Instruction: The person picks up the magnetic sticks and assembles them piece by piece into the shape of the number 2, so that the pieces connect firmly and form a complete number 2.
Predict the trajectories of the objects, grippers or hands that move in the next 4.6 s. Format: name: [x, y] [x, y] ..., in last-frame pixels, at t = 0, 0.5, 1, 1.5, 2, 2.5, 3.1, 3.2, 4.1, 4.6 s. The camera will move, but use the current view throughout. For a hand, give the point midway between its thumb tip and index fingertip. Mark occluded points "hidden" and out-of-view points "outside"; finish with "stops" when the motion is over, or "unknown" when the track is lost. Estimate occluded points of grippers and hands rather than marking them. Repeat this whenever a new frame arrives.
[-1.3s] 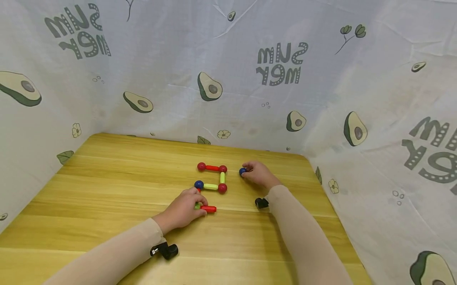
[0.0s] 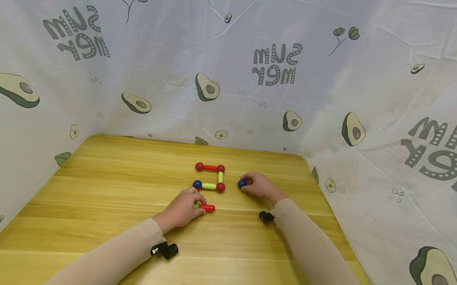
blue magnetic ball: [242, 184] [240, 189] [236, 192] [232, 195] [228, 198] [226, 201] [224, 203] stops
right hand: [249, 186] [247, 191] [243, 195] [239, 199] [236, 201] [232, 204] [231, 206] stops

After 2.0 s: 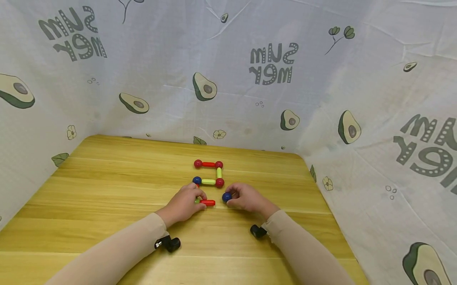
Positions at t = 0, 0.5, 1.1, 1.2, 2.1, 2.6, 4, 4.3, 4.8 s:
blue magnetic ball: [226, 197] [224, 200] [222, 202] stops

